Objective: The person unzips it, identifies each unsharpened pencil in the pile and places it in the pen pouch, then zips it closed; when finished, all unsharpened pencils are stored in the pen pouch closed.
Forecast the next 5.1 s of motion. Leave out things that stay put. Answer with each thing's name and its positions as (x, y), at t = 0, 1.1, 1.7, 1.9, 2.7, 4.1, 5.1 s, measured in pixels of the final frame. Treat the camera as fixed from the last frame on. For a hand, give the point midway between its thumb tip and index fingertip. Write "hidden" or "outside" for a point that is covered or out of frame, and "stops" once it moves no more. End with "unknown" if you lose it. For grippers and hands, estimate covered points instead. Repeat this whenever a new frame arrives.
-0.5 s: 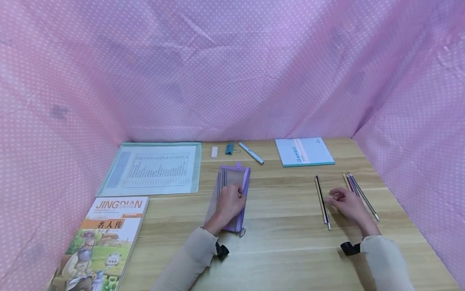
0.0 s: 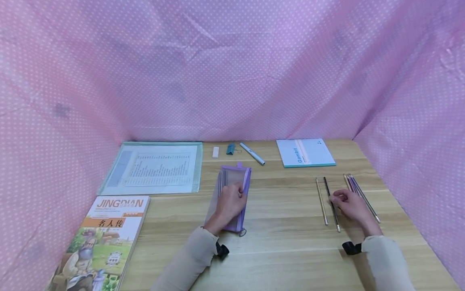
dark unsharpened pencil: (332, 205) (309, 200) (263, 203) (253, 204) hidden hidden hidden
left hand: (241, 198) (241, 198) (241, 197) (241, 197) (242, 197) (229, 216) (216, 229)
right hand: (334, 198) (308, 197) (260, 200) (249, 198) (244, 194) (247, 170) (253, 176)

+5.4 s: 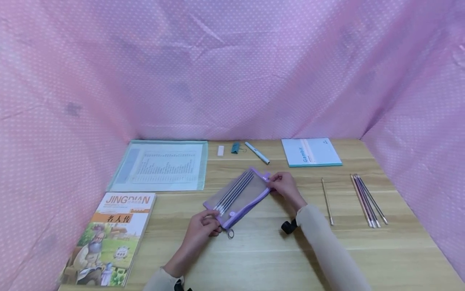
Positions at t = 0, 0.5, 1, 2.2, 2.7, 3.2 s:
purple mesh pen pouch: (238, 197) (247, 192) (248, 187) (249, 186) (249, 186) hidden
left hand: (217, 222) (219, 205) (219, 198) stops
right hand: (267, 185) (279, 194) (274, 191) (227, 209) (248, 203) unknown

